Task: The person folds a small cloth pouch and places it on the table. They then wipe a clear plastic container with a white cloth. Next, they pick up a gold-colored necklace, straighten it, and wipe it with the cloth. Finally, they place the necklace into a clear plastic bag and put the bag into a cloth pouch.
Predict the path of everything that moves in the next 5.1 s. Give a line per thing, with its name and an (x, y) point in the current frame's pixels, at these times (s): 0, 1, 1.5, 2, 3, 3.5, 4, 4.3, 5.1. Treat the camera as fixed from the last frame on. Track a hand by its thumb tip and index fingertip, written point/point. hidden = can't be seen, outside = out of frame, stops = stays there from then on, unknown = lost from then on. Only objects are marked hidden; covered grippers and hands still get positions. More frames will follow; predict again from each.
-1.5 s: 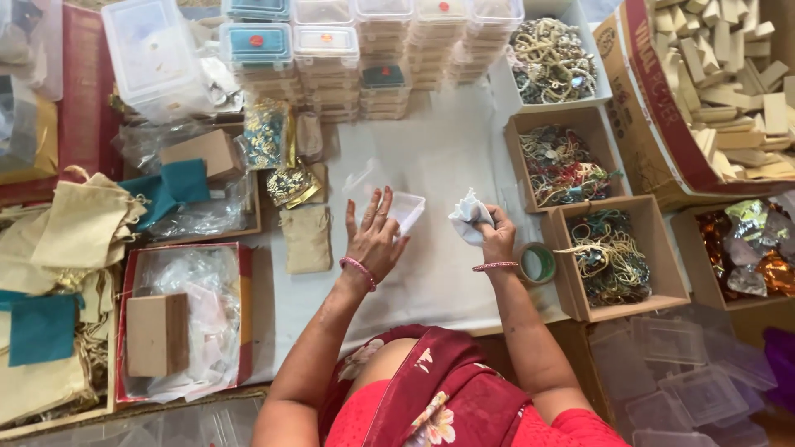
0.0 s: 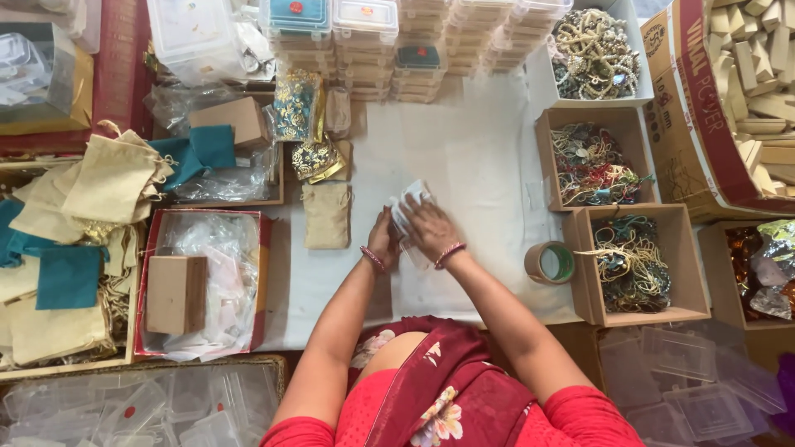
small clear plastic container: (411, 209) (418, 225) (411, 210) (416, 214) (442, 194) (432, 194) (409, 189) (409, 189) (432, 204)
white wiping cloth: (411, 205) (419, 239) (415, 205) (411, 213) (444, 187) (436, 198) (425, 214) (435, 207) (422, 228)
left hand: (385, 207)/(400, 204) (393, 211)/(397, 207) (383, 207)/(400, 206) (382, 206)/(407, 204) (431, 224)/(433, 201) (412, 193)/(421, 182) (402, 199)/(406, 170) (406, 198)/(408, 169) (407, 194)/(405, 170)
right hand: (406, 225)/(401, 202) (423, 265)/(409, 252) (410, 231)/(404, 208) (411, 240)/(403, 219) (446, 219)/(441, 197) (429, 227)/(425, 206) (424, 247)/(414, 238) (431, 234)/(427, 222) (416, 248)/(413, 221)

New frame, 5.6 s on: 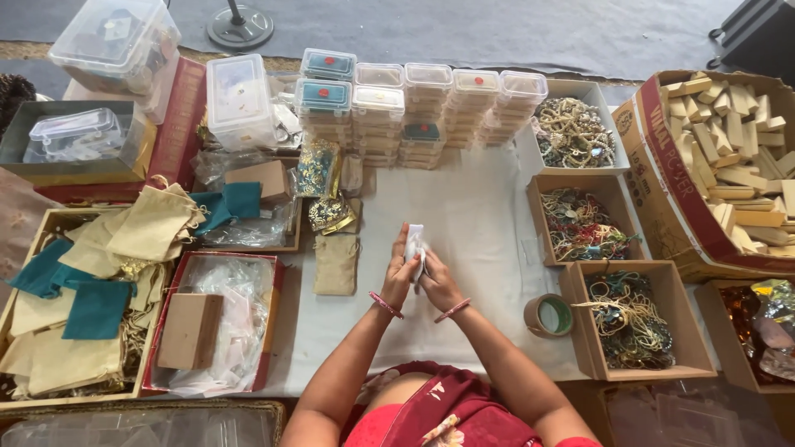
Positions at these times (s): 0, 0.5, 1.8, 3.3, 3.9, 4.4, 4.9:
small clear plastic container: (414, 246) (405, 264) (401, 254) stops
white wiping cloth: (419, 258) (454, 248) (466, 247) stops
beige cloth pouch: (335, 264) (335, 264) (411, 259) (410, 267) (410, 276) (408, 286) (408, 285)
left hand: (415, 255)/(405, 223) (384, 270)/(362, 249) (403, 247)/(397, 232) (398, 250)/(383, 242) (402, 259)/(398, 252) (398, 279)/(397, 276) (398, 297)/(393, 289)
right hand: (418, 269)/(414, 253) (457, 254)/(466, 234) (432, 241)/(431, 238) (422, 247)/(432, 240) (417, 258)/(416, 248) (420, 278)/(416, 275) (413, 289)/(410, 277)

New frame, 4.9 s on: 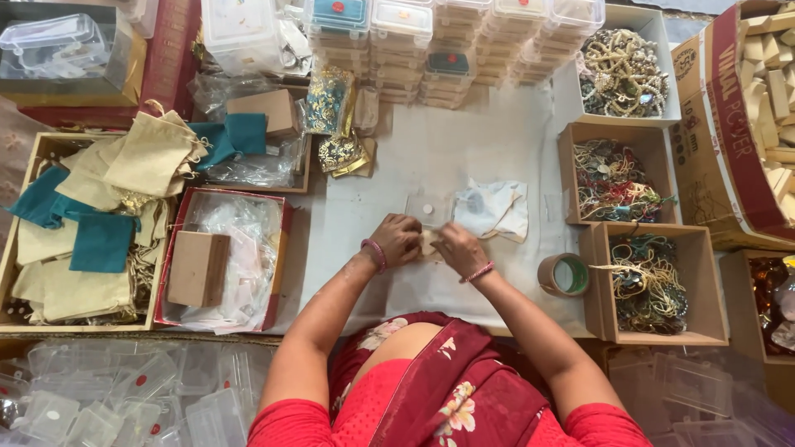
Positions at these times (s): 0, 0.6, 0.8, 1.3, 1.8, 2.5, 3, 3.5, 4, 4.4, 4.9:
small clear plastic container: (429, 220) (429, 220) (429, 220) (429, 220) (429, 220) (429, 220) (429, 220) (429, 199) (423, 216) (423, 225) (395, 236)
white wiping cloth: (493, 209) (493, 209) (493, 209) (493, 209) (493, 209) (493, 209) (493, 209) (514, 200) (523, 203) stops
beige cloth pouch: (430, 242) (427, 243) (428, 230) (425, 237) (429, 238) (440, 236) (441, 235) (439, 233) (434, 237) (434, 232) (407, 232)
left hand: (417, 252)/(413, 243) (422, 254)/(419, 235) (422, 242)/(419, 218) (417, 252)/(412, 236) (416, 243)/(418, 237) (424, 243)/(424, 240) (431, 245)/(431, 239) (428, 244)/(433, 236) (429, 246)/(412, 218) (420, 247)/(430, 224) (393, 235)/(393, 215)
right hand: (434, 246)/(432, 233) (430, 252)/(433, 234) (433, 242)/(440, 229) (439, 247)/(434, 232) (446, 246)/(437, 237) (449, 254)/(440, 239) (449, 246)/(449, 240) (462, 196)/(475, 183) (452, 255)/(452, 241) (451, 250)/(450, 229) (426, 239)/(429, 211)

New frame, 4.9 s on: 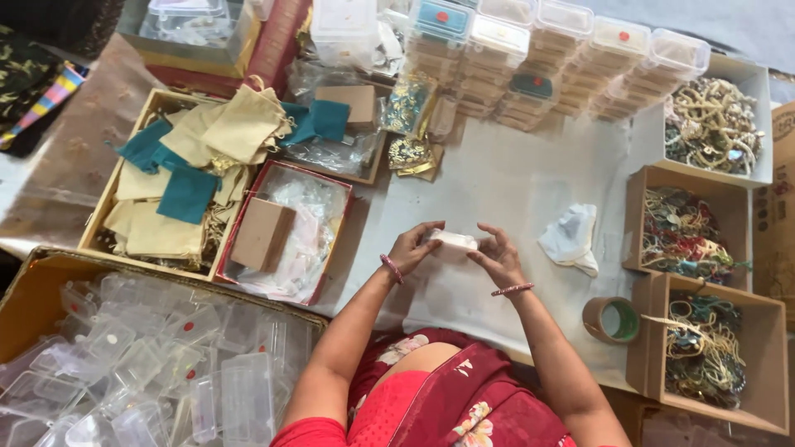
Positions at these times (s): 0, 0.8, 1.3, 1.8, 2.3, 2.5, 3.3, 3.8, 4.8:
small clear plastic container: (455, 241) (486, 216) (549, 90) (553, 83) (556, 76) stops
beige cloth pouch: (455, 242) (485, 217) (549, 92) (552, 85) (556, 77) stops
left hand: (440, 242)/(443, 224) (438, 250)/(426, 216) (437, 257)/(427, 224) (436, 259)/(425, 227) (450, 247)/(440, 214) (448, 250)/(439, 218) (439, 245)/(429, 217) (434, 235)/(423, 219) (559, 274)/(564, 257)
right hand: (470, 253)/(478, 226) (494, 229)/(499, 210) (555, 110)/(563, 96) (524, 93)/(544, 65) (485, 233)/(486, 227) (563, 231)/(565, 224) (670, 322)/(678, 314) (723, 314)/(720, 313) (567, 258)/(571, 251)

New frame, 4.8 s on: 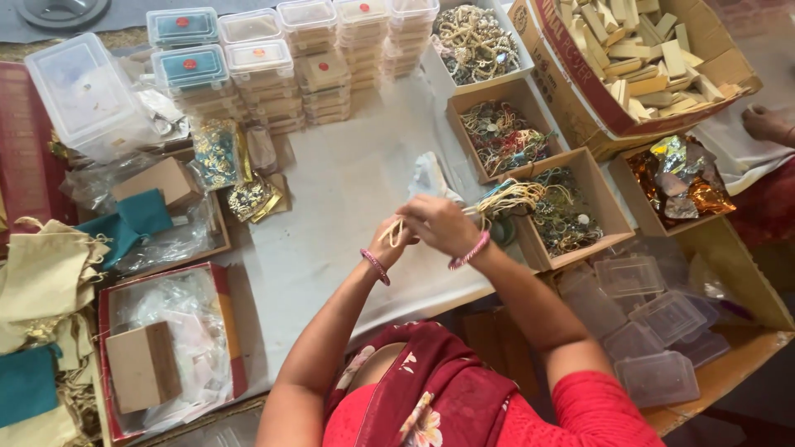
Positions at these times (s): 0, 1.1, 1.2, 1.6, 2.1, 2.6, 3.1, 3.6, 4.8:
gold cord necklace: hidden hidden hidden (546, 162) (474, 149) (367, 246) (380, 256) (364, 253) (365, 243)
gold cord necklace: hidden hidden hidden hidden hidden (339, 193) (294, 211) stops
bunch of blue and multicolored cords: (499, 195) hidden hidden (611, 198) (517, 184) (502, 199) stops
left hand: (421, 232)/(418, 215) (550, 177)/(544, 154) (578, 176)/(558, 167) (592, 103)/(573, 122) (541, 51)/(526, 62) (299, 180)/(294, 174) (372, 244)/(369, 237) (348, 210)/(347, 207) (354, 229)/(357, 226)
right hand: (407, 222)/(406, 215) (601, 157)/(592, 146) (600, 152)/(589, 143) (660, 167)/(658, 162) (535, 183)/(535, 159) (436, 208)/(434, 198) (410, 243)/(409, 241) (402, 266)/(404, 262) (366, 238)/(366, 231)

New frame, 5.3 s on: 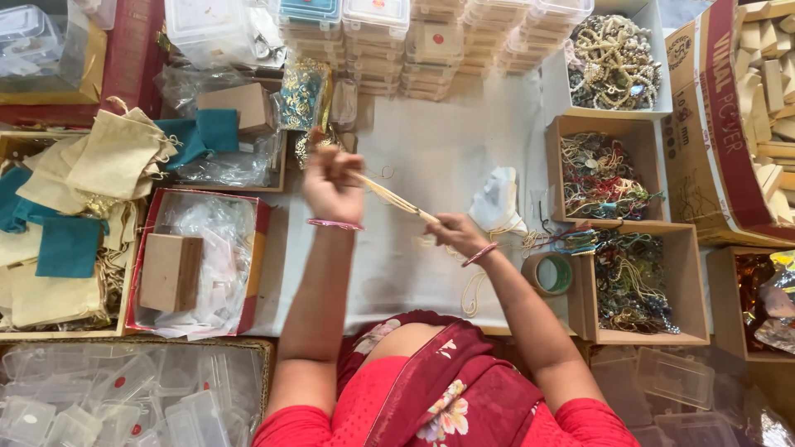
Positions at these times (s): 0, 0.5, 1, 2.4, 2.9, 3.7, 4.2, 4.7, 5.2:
gold cord necklace: (471, 288) (471, 288) (439, 254) (407, 216) stops
gold cord necklace: (383, 173) (383, 173) (383, 173) (414, 181) (414, 208) (424, 210) stops
gold cord necklace: (515, 233) (515, 233) (515, 233) hidden (518, 220) (460, 226) (455, 224) (477, 224) (435, 206)
bunch of blue and multicolored cords: (580, 241) (580, 241) (580, 241) (580, 241) (580, 241) (594, 228) (621, 224) (648, 252) (648, 252)
left hand: (311, 148)/(317, 130) (313, 202)/(312, 195) (434, 249)/(437, 254) (371, 205)/(370, 209) (335, 216)/(334, 210) (432, 226)/(428, 229) (419, 230)/(412, 231) (454, 231)/(454, 226) (366, 194)/(366, 195)
right hand: (428, 228)/(423, 232) (467, 222)/(476, 214) (452, 239)/(450, 241) (474, 167)/(478, 165) (507, 211)/(511, 207) (528, 207)/(531, 208) (667, 229)/(670, 224) (504, 237)/(514, 198) (491, 225)/(481, 219)

